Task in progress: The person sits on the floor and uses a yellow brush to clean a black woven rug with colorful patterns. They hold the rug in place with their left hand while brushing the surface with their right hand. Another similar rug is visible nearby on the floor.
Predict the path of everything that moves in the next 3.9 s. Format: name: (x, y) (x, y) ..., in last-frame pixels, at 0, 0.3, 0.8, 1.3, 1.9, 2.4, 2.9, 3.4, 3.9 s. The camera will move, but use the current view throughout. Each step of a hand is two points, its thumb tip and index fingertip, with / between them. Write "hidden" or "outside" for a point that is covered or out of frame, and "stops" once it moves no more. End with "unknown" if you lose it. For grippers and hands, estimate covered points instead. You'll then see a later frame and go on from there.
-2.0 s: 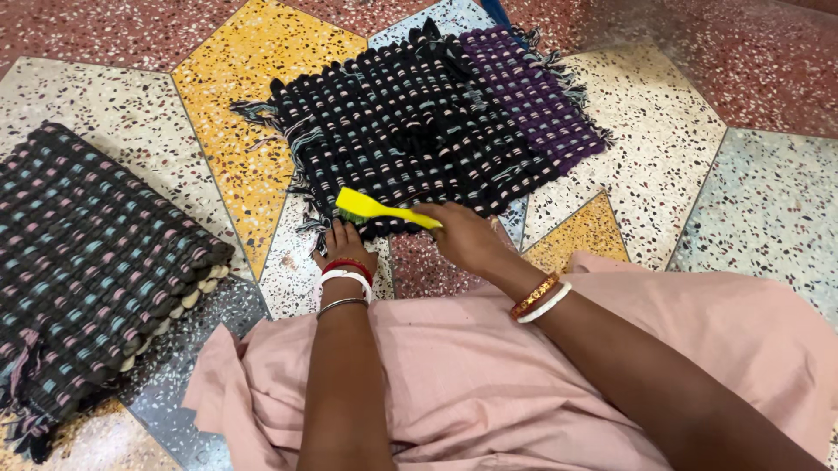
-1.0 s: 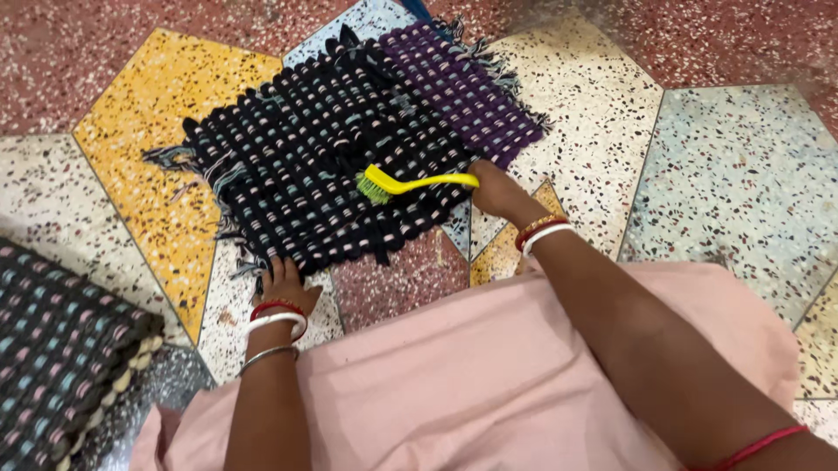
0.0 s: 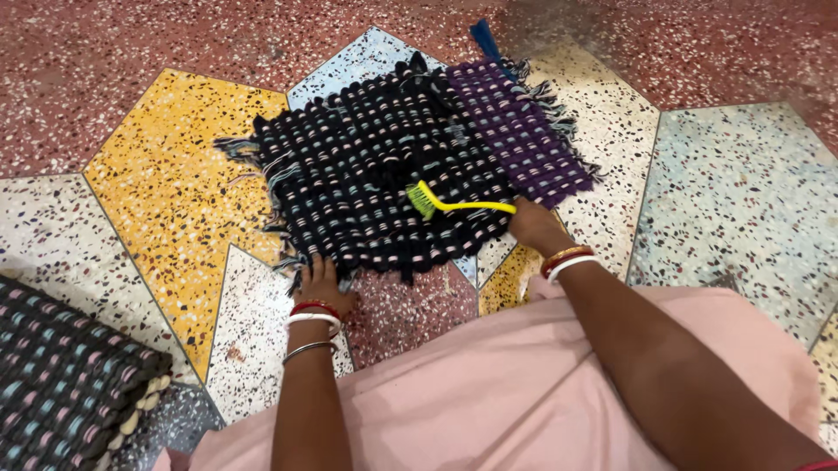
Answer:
yellow scrub brush: (460, 205) (451, 205) (449, 212) (425, 224) (408, 224) (338, 249) (431, 213) (408, 218) (369, 228)
left hand: (355, 295)/(326, 256) (359, 300)/(327, 260) (367, 299)/(334, 253) (356, 324)/(320, 269) (340, 287)/(313, 247) stops
right hand: (518, 215)/(520, 202) (513, 220)/(517, 207) (519, 238)/(526, 222) (481, 258)/(505, 239) (457, 243)/(463, 222) (375, 287)/(372, 253) (455, 237)/(456, 210) (427, 244)/(426, 216) (409, 259)/(407, 231)

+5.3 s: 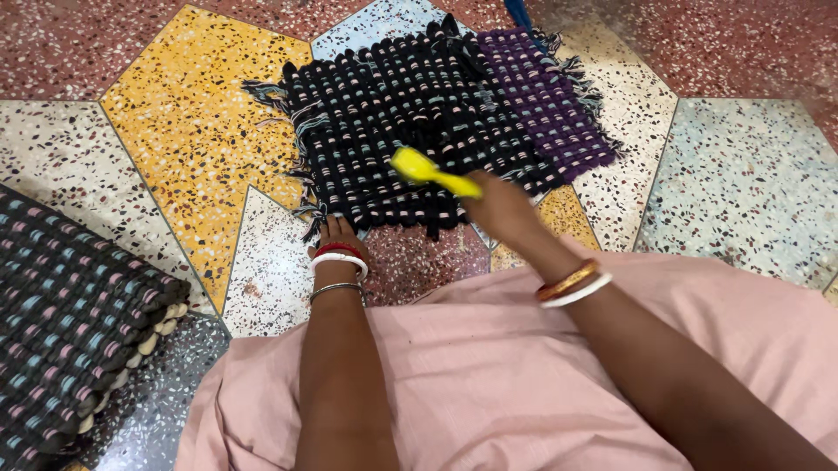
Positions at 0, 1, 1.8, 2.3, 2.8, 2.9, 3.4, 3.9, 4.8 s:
yellow scrub brush: (436, 175) (371, 205) (448, 198) (458, 189) (423, 204) (435, 200) (444, 184) (496, 173) (461, 193)
black woven rug with purple end: (433, 123) (433, 123) (433, 123) (433, 123) (433, 123) (433, 123) (433, 123) (433, 123) (422, 146)
left hand: (361, 250)/(339, 217) (356, 245)/(337, 218) (364, 249)/(347, 223) (379, 243)/(354, 212) (376, 244)/(354, 213) (375, 244)/(354, 213) (378, 245)/(354, 213) (379, 245)/(354, 213) (346, 247)/(324, 223)
right hand: (466, 202)/(469, 181) (408, 230)/(399, 208) (477, 220)/(475, 199) (495, 210)/(490, 187) (464, 224)/(455, 201) (477, 221)/(468, 200) (478, 208)/(473, 181) (528, 192)/(525, 173) (504, 206)/(493, 187)

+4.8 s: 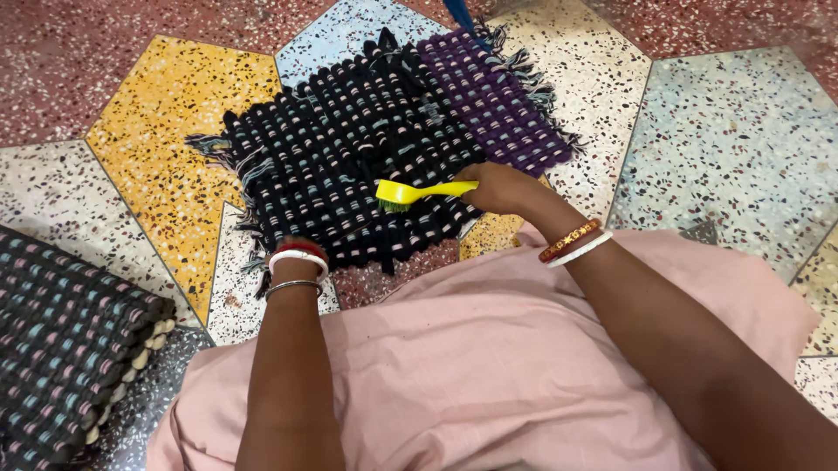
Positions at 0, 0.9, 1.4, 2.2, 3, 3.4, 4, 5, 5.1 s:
yellow scrub brush: (426, 191) (422, 190) (483, 157) (445, 175) (480, 166) (430, 192) (498, 157) (463, 164) (490, 153)
left hand: (324, 254)/(302, 233) (393, 237)/(365, 209) (395, 237)/(367, 210) (395, 238)/(367, 211) (394, 240)/(367, 213) (394, 240)/(366, 212) (407, 222)/(378, 194) (427, 214)/(404, 188) (427, 214)/(405, 189)
right hand: (468, 200)/(459, 181) (464, 199)/(454, 182) (523, 167)/(520, 147) (489, 186)/(483, 169) (523, 174)/(517, 158) (479, 200)/(469, 178) (545, 164)/(538, 149) (504, 171)/(503, 153) (530, 158)/(528, 146)

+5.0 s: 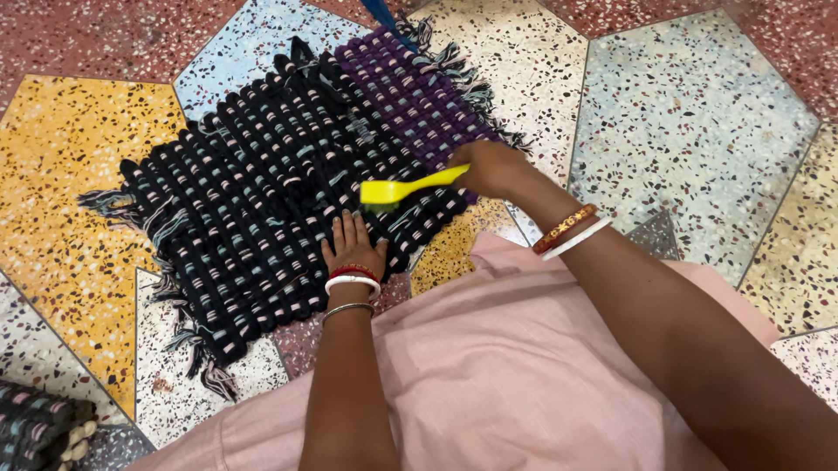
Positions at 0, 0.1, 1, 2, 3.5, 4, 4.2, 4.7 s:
yellow scrub brush: (412, 186) (441, 169) (472, 133) (504, 133) (449, 142) (458, 141) (436, 151) (330, 227)
black woven rug with purple end: (308, 186) (308, 186) (308, 186) (308, 186) (308, 186) (330, 192) (333, 182) (333, 182)
left hand: (383, 240)/(355, 214) (383, 240)/(356, 214) (386, 239)/(359, 210) (385, 245)/(359, 216) (377, 235)/(337, 217) (384, 251)/(366, 218) (332, 256)/(316, 236) (285, 308)/(255, 286)
right hand: (459, 190)/(455, 169) (485, 172)/(482, 157) (517, 142)/(517, 125) (543, 137)/(546, 130) (493, 151)/(484, 136) (497, 149)/(489, 136) (481, 155)/(470, 141) (380, 220)/(365, 201)

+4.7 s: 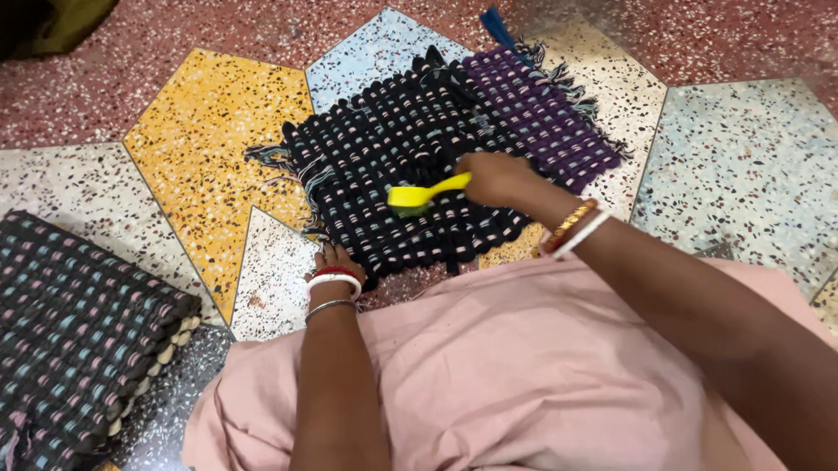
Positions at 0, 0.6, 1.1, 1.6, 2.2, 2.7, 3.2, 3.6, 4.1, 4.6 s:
yellow scrub brush: (429, 191) (433, 197) (382, 223) (399, 199) (436, 187) (443, 193) (393, 214) (439, 191) (456, 199) (530, 151)
left hand: (360, 267)/(337, 245) (359, 265)/(337, 245) (368, 267)/(334, 244) (370, 262)/(330, 242) (369, 262)/(332, 242) (368, 262)/(331, 243) (368, 260)/(330, 241) (376, 249)/(339, 225) (413, 224)/(385, 196) (430, 232)/(391, 205)
right hand: (474, 191)/(460, 176) (479, 207)/(465, 190) (423, 238)/(409, 215) (438, 222)/(429, 204) (482, 203)/(471, 190) (484, 204)/(473, 195) (441, 234)/(428, 218) (483, 199)/(470, 189) (500, 216)/(488, 197) (564, 161)/(557, 149)

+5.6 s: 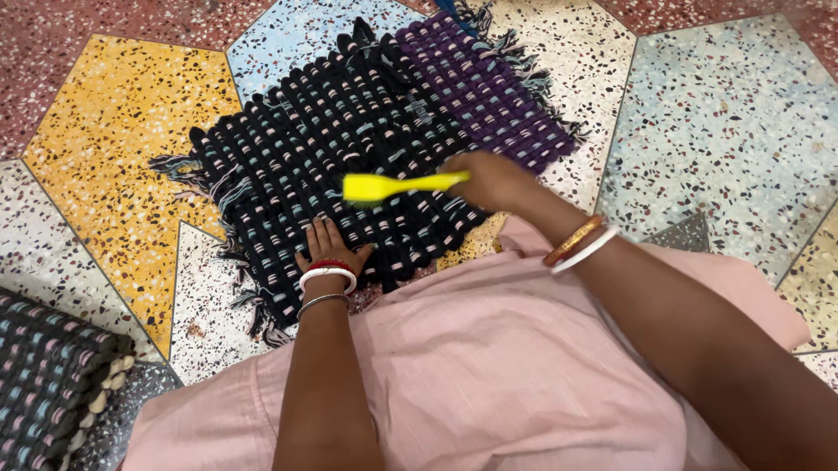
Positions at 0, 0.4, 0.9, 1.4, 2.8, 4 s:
yellow scrub brush: (405, 184) (478, 152) (401, 194) (442, 153) (462, 147) (508, 124)
left hand: (371, 246)/(327, 219) (372, 247)/(326, 220) (370, 246)/(325, 219) (371, 229)/(328, 212) (406, 229)/(376, 195) (404, 225)/(373, 192)
right hand: (456, 195)/(445, 175) (523, 159)/(516, 142) (452, 199)/(439, 182) (490, 166)/(487, 150) (504, 159)/(500, 147) (546, 138)/(546, 122)

